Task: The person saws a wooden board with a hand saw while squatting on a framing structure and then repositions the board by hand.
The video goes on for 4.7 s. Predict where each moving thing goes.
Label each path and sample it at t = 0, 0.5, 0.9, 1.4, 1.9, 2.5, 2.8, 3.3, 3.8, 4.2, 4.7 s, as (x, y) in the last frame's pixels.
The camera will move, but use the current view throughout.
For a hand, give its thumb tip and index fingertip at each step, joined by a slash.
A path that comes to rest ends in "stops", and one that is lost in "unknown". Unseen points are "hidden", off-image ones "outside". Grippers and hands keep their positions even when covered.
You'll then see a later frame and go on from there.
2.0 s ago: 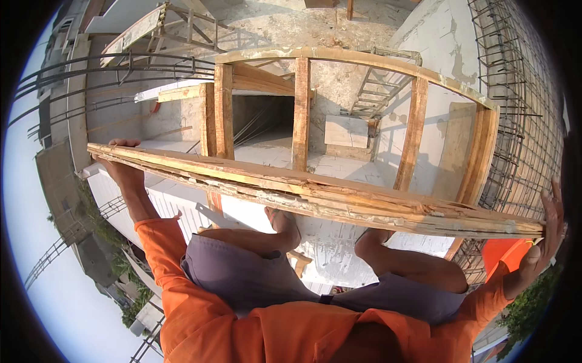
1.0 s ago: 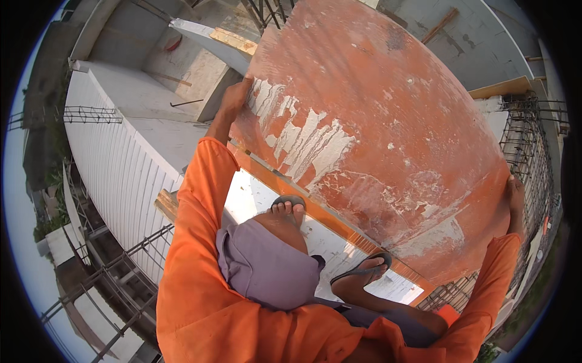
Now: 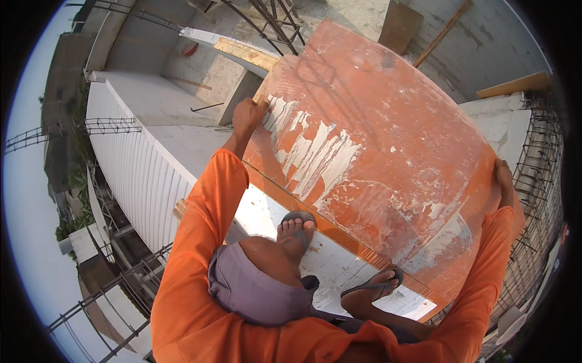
reddish plywood board: (377, 154) (375, 161) (361, 144) (352, 92) (354, 64) (352, 53) (351, 49) (348, 52) (335, 34) (332, 29) (339, 28)
left hand: (265, 101)/(254, 109) (263, 113)/(253, 115) (255, 105)/(246, 108) (258, 86)/(248, 86) (259, 71)/(249, 73) (261, 69)/(249, 68) (261, 61)/(252, 63) (255, 75)/(248, 75) (252, 67)/(243, 67) (257, 63)/(247, 64) (262, 62)/(251, 64)
right hand: (497, 159)/(497, 163) (495, 165)/(500, 166) (478, 147)/(490, 140) (349, 84)/(361, 65) (346, 65)/(358, 48) (345, 58)/(357, 43) (344, 60)/(357, 45) (339, 59)/(352, 43) (345, 27)/(360, 15) (339, 2)/(350, 2) (343, 4)/(355, 4)

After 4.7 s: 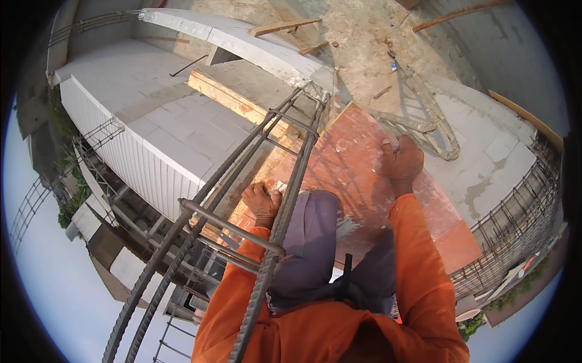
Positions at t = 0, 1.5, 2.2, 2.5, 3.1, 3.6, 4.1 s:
reddish plywood board: (368, 186) (321, 258) (310, 242) (307, 238) (348, 246) (377, 218) (379, 195)
left hand: (278, 190)/(264, 184) (259, 242)/(249, 236) (254, 224)/(245, 217) (251, 219)/(241, 211) (274, 225)/(263, 217) (281, 191)/(269, 183) (278, 176)/(265, 168)
right hand: (384, 142)/(398, 142) (362, 214)/(389, 200) (362, 200)/(386, 193) (358, 201)/(383, 193) (387, 209)/(409, 201) (407, 184)/(424, 179) (405, 169)/(421, 159)

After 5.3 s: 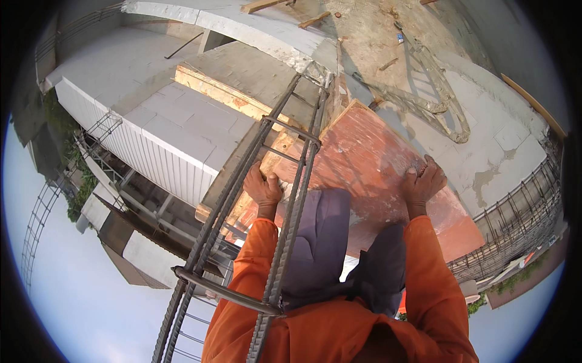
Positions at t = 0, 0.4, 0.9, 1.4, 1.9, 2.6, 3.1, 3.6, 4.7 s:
reddish plywood board: (368, 186) (358, 179) (377, 168) (385, 169) (394, 173) (381, 179) (384, 188) (379, 215) (363, 250)
left hand: (274, 172)/(260, 163) (271, 169)/(256, 157) (280, 166)/(264, 157) (286, 162)/(271, 156) (293, 162)/(276, 156) (282, 168)/(269, 163) (287, 177)/(274, 168) (285, 191)/(270, 182) (268, 218)/(274, 214)
right hand: (413, 169)/(427, 156) (407, 167)/(422, 155) (415, 154)/(428, 143) (420, 156)/(432, 145) (423, 156)/(435, 146) (419, 166)/(432, 155) (417, 173)/(431, 161) (414, 188)/(430, 182) (429, 253)/(441, 245)

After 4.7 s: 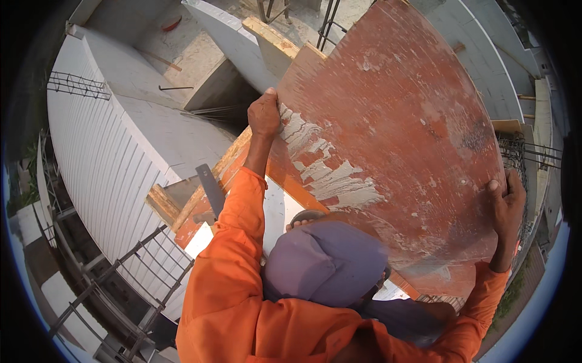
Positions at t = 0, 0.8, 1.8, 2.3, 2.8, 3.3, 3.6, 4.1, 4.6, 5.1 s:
reddish plywood board: (396, 154) (399, 171) (387, 203) (372, 202) (372, 201) (376, 191) (372, 190) (378, 195) stops
left hand: (269, 86)/(279, 99) (277, 89)/(280, 109) (258, 111)/(267, 116) (256, 121)/(259, 125) (257, 125)/(257, 130) (258, 119)/(260, 123) (255, 124)/(256, 127) (260, 127)/(259, 127) (263, 123)/(262, 124) (265, 119)/(265, 118)
right hand: (493, 180)/(502, 186) (499, 178)/(499, 182) (500, 224)/(501, 203) (501, 214)/(499, 198) (507, 210)/(509, 191) (504, 193)/(503, 182) (505, 194)/(506, 181) (514, 197)/(516, 183) (507, 194)/(510, 180) (505, 193)/(507, 180)

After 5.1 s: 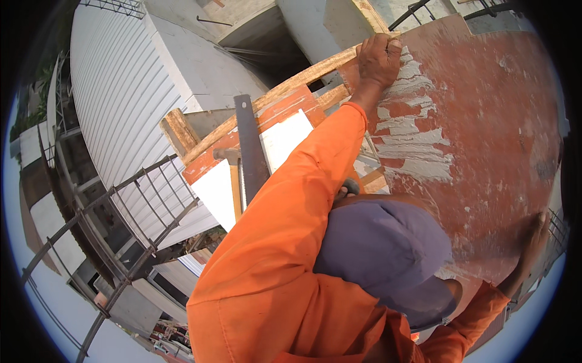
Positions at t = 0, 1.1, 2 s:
reddish plywood board: (464, 163) (464, 139) (454, 164)
right hand: (543, 216)/(543, 209) (545, 216)/(537, 218) (519, 255)/(515, 255)

